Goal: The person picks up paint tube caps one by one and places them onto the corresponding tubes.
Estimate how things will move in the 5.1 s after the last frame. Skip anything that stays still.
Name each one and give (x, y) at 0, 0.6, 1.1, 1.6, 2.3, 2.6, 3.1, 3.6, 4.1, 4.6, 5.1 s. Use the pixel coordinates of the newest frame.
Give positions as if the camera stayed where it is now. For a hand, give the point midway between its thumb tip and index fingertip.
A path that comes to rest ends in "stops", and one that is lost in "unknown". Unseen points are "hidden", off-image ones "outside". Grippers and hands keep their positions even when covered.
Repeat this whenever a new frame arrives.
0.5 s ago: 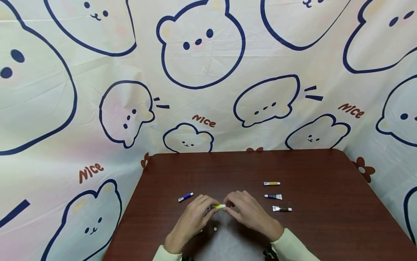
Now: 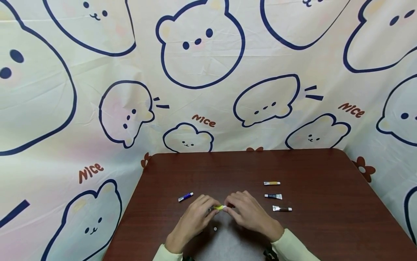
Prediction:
yellow paint tube: (219, 208) (220, 209) (218, 202) (215, 194) (216, 194) (216, 196) (216, 196) stops
small white cap: (224, 207) (225, 208) (225, 200) (221, 192) (220, 194) stops
left hand: (216, 210) (217, 212) (215, 204) (212, 195) (211, 195) (212, 196) (211, 197) (210, 199) (211, 210) (213, 227) (213, 230)
right hand: (220, 209) (222, 210) (225, 207) (227, 209) (233, 205) (233, 201) (233, 198) (234, 198) (234, 198) stops

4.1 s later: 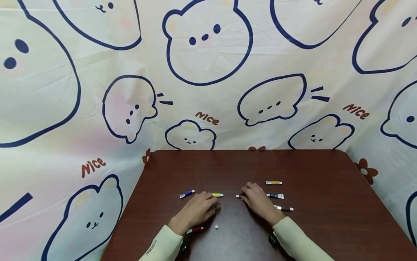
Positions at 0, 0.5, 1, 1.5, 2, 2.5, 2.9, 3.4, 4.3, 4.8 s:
left hand: (213, 208) (215, 226) (215, 228) (209, 222) (206, 217) (204, 216) (202, 214) (194, 208) (177, 201) (169, 199)
right hand: (236, 197) (237, 195) (239, 194) (238, 199) (239, 202) (236, 203) (231, 205) (223, 211) (207, 220) (200, 224)

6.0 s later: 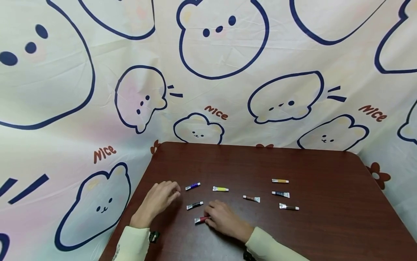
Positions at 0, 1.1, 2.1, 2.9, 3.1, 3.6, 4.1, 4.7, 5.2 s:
small white cap: hidden hidden (210, 192) (227, 194) (231, 194) (249, 198) (259, 204) stops
red paint tube: (202, 220) (232, 207) (254, 201) (262, 199) (264, 200) (268, 204) stops
left hand: (175, 194) (192, 193) (208, 193) (222, 194) (228, 195) (245, 199) (255, 204) stops
right hand: (202, 219) (229, 207) (244, 192) (254, 199) (256, 201) (258, 204) stops

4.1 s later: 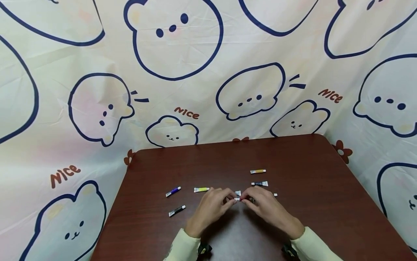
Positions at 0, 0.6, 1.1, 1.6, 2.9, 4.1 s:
left hand: (233, 200) (235, 199) (233, 198) (233, 197) (231, 198) (223, 196)

